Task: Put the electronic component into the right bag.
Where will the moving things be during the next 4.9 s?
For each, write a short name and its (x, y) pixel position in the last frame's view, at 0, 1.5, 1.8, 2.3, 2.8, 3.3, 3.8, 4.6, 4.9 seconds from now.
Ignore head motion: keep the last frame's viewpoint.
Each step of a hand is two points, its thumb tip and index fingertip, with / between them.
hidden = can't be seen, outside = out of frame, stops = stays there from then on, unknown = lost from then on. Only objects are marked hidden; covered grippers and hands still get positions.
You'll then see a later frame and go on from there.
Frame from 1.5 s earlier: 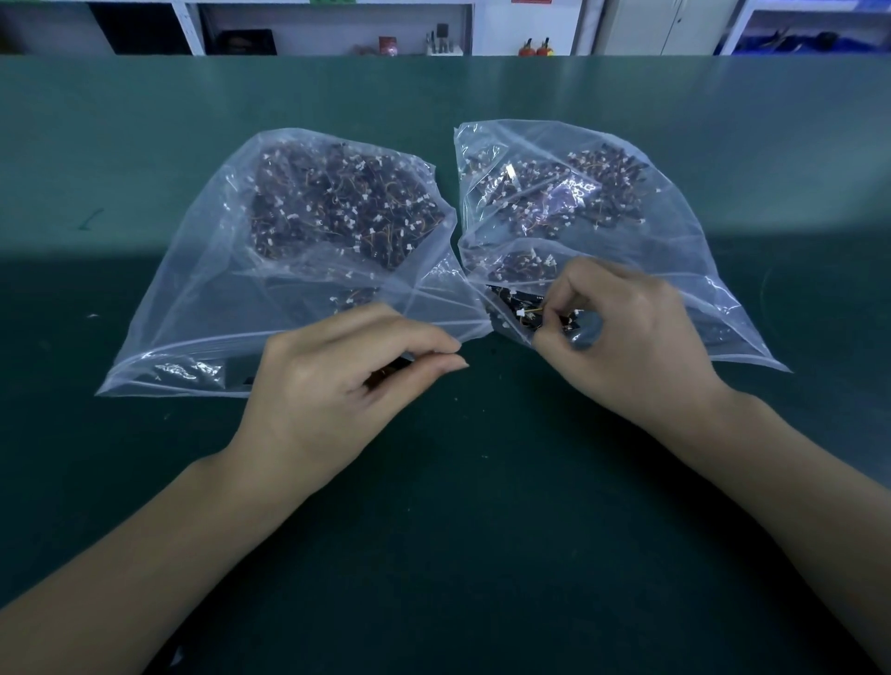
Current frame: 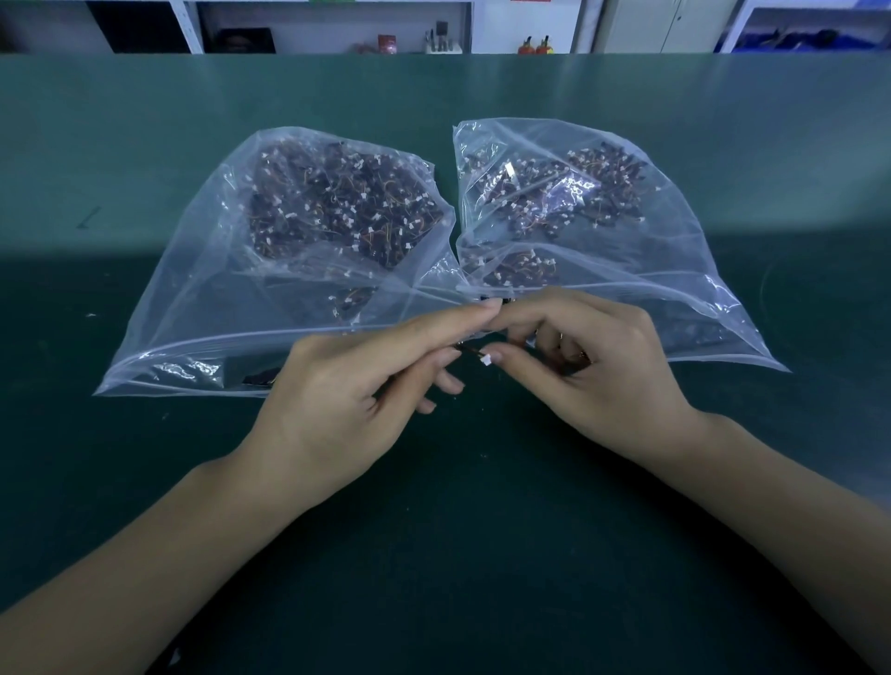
small wired electronic component: (480, 349) (476, 352) (474, 355) (494, 337) (526, 315) hidden hidden hidden hidden
small wired electronic component: hidden hidden hidden hidden hidden hidden (361, 314) (435, 337) (474, 349)
left hand: (437, 349)/(464, 293) (440, 345)/(431, 352) (442, 349)/(435, 357) (452, 345)/(429, 341) (411, 312)/(360, 379) (378, 306)/(377, 326) (337, 329)/(359, 314) (419, 329)/(442, 332) (432, 346)/(439, 336)
right hand: (497, 338)/(493, 323) (499, 342)/(500, 341) (496, 348)/(498, 348) (515, 340)/(520, 342) (544, 321)/(552, 323) (553, 327)/(527, 317) (558, 315)/(527, 302) (523, 322)/(512, 307) (488, 346)/(482, 327)

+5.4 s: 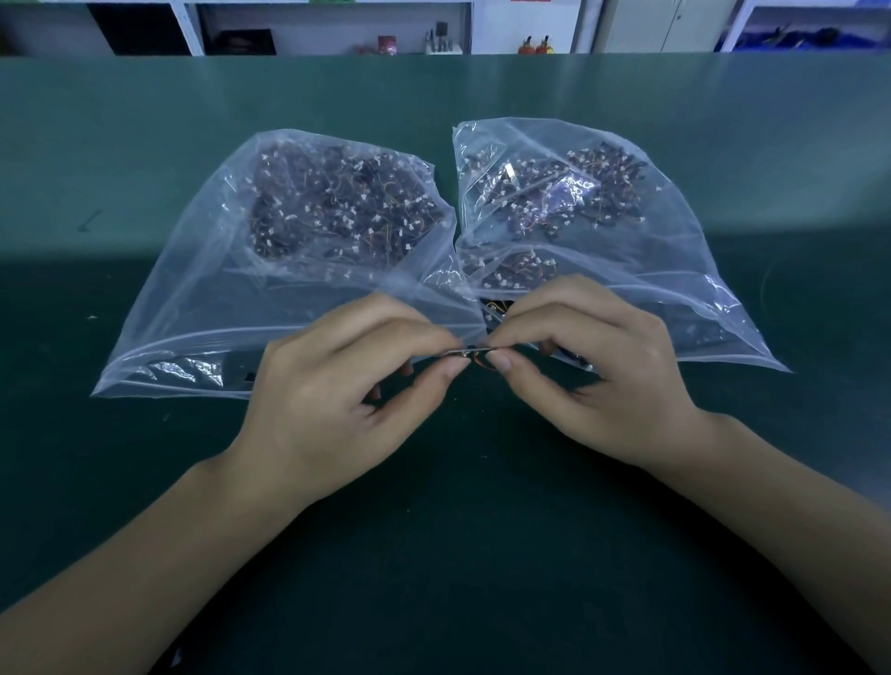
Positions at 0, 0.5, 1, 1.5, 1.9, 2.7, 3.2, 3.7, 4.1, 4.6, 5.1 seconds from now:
small wired electronic component: (475, 353) (469, 365) (471, 363) (503, 317) (528, 308) hidden hidden hidden hidden hidden hidden
small wired electronic component: hidden hidden hidden hidden hidden hidden (364, 308) (446, 333) (466, 364) stops
left hand: (443, 340)/(440, 343) (441, 345)/(435, 362) (441, 347)/(438, 364) (442, 338)/(415, 365) (424, 322)/(371, 383) (347, 325)/(346, 321) (333, 315)/(362, 295) (418, 328)/(418, 323) (453, 355)/(440, 352) (434, 348)/(440, 340) (428, 356)/(437, 353)
right hand: (501, 339)/(496, 338) (498, 346)/(493, 347) (496, 347)/(488, 348) (532, 319)/(534, 329) (551, 323)/(556, 324) (541, 327)/(523, 311) (546, 322)/(527, 322) (517, 324)/(502, 304) (495, 352)/(494, 345) stops

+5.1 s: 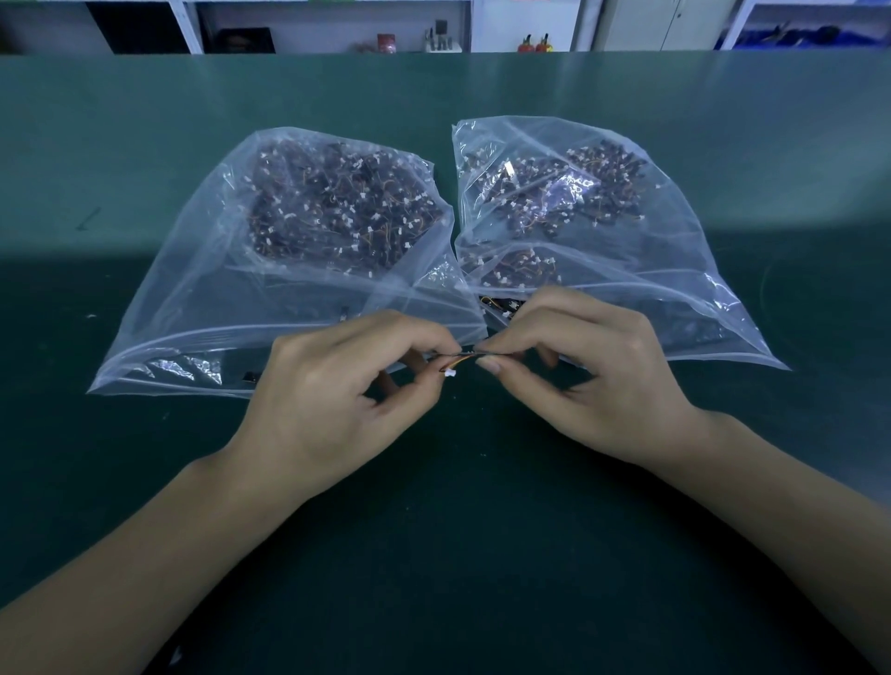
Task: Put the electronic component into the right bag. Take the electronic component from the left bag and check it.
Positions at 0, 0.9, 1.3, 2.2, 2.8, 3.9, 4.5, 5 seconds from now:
small wired electronic component: (466, 358) (468, 358) (525, 298) (535, 312) hidden hidden hidden hidden
left hand: (428, 355)/(436, 351) (441, 357)/(447, 350) (431, 332)/(420, 351) (379, 324)/(367, 311) (327, 335)/(358, 324) (468, 363)/(482, 347) (444, 343)/(450, 330) (446, 342)/(448, 339)
right hand: (493, 346)/(494, 348) (495, 351)/(503, 360) (551, 312)/(560, 320) (547, 322)/(535, 311) (550, 322)/(527, 316) (500, 337)/(499, 316) (497, 347)/(487, 338) (499, 343)/(492, 352)

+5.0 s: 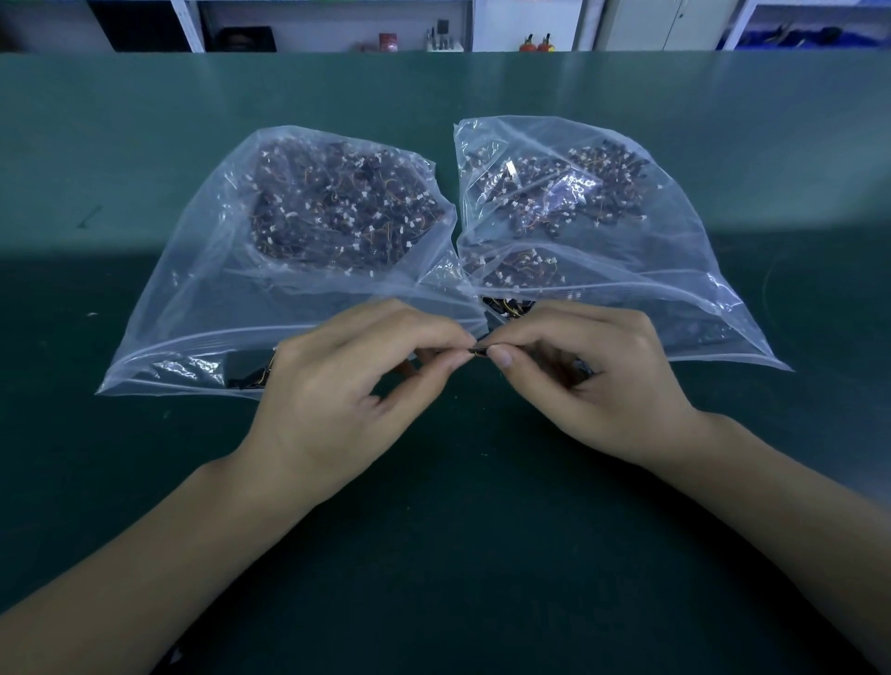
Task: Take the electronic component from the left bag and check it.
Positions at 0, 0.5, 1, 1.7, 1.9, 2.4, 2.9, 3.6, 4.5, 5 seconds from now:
small wired electronic component: (479, 351) (481, 357) (519, 307) (533, 296) (540, 295) hidden hidden hidden hidden hidden
left hand: (447, 342)/(450, 339) (448, 350)/(451, 351) (430, 323)/(407, 358) (382, 306)/(379, 313) (372, 316)/(362, 318) (366, 324)/(361, 313) (387, 311)/(382, 279) (386, 299)/(381, 289) (380, 274)/(391, 283) unknown
right hand: (501, 343)/(493, 351) (499, 345)/(492, 355) (541, 308)/(538, 321) (550, 311)/(555, 316) (560, 306)/(570, 310) (555, 313)/(547, 308) (537, 325)/(522, 327) (535, 331)/(512, 338) (533, 331)/(511, 333) (493, 345)/(487, 308)

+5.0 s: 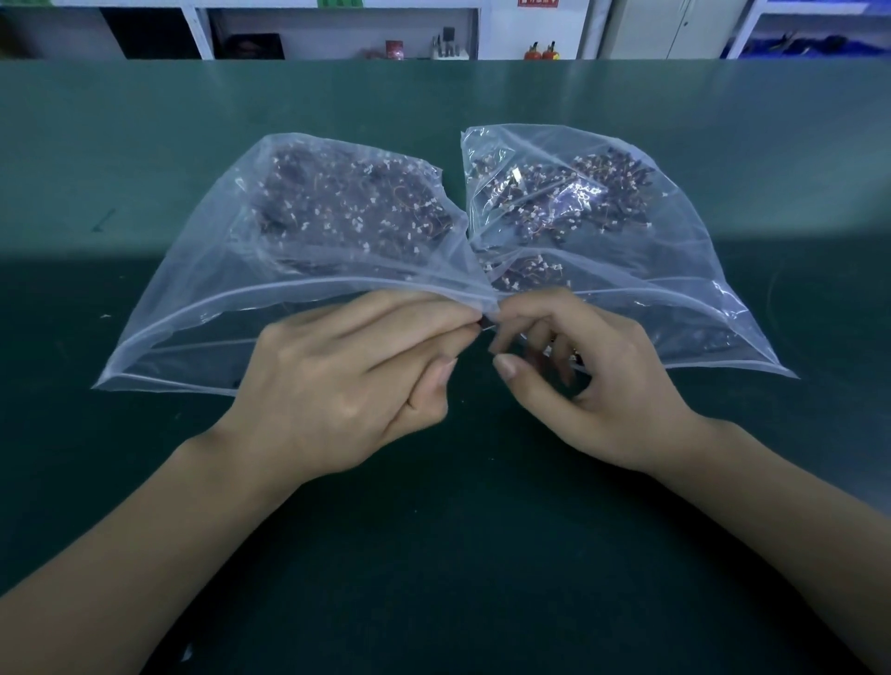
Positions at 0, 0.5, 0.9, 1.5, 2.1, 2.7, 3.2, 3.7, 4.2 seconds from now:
small wired electronic component: hidden (515, 351) (501, 346) (483, 350) (482, 357) (482, 348) (529, 309) (537, 301) hidden
right hand: (501, 350)/(495, 314) (523, 341)/(520, 311) (524, 331)/(519, 332) (511, 338)/(507, 337) (507, 344)/(503, 345) (512, 336)/(511, 340) (549, 324)/(560, 325) (557, 312)/(575, 312) (549, 330)/(553, 327)

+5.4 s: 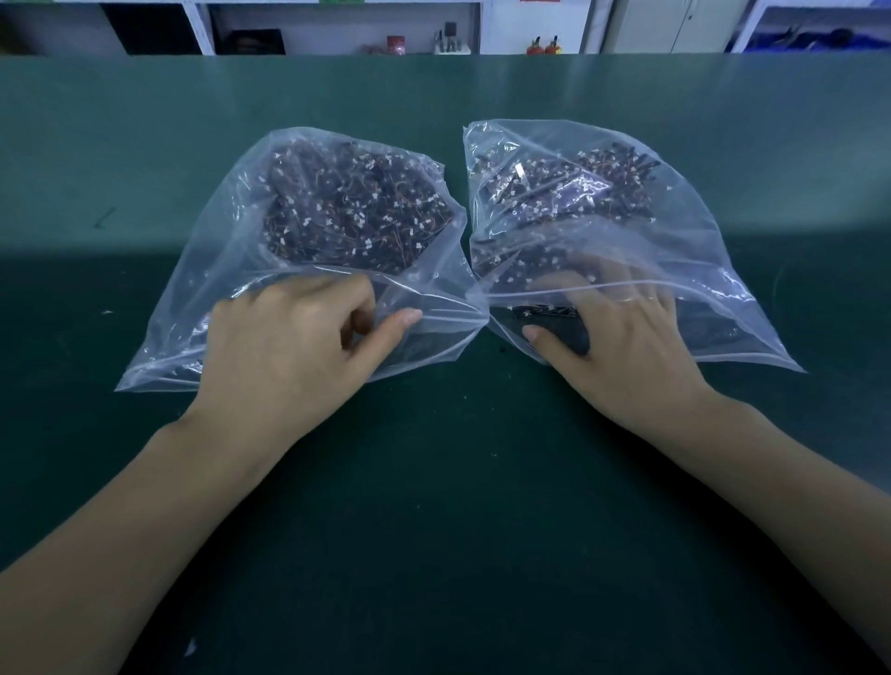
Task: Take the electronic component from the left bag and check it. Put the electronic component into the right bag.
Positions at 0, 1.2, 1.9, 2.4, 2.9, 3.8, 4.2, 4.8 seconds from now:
small wired electronic component: hidden hidden hidden hidden (507, 348) (492, 343) (492, 344) (536, 320)
left hand: (405, 304)/(350, 336) (368, 289)/(357, 301) (357, 345)/(377, 331) unknown
right hand: (536, 328)/(540, 294) (548, 354)/(569, 360) (544, 357)/(569, 362) (494, 359)/(499, 320) (504, 342)/(495, 334) (515, 335)/(514, 331) (514, 334)/(511, 331) (555, 337)/(571, 337)

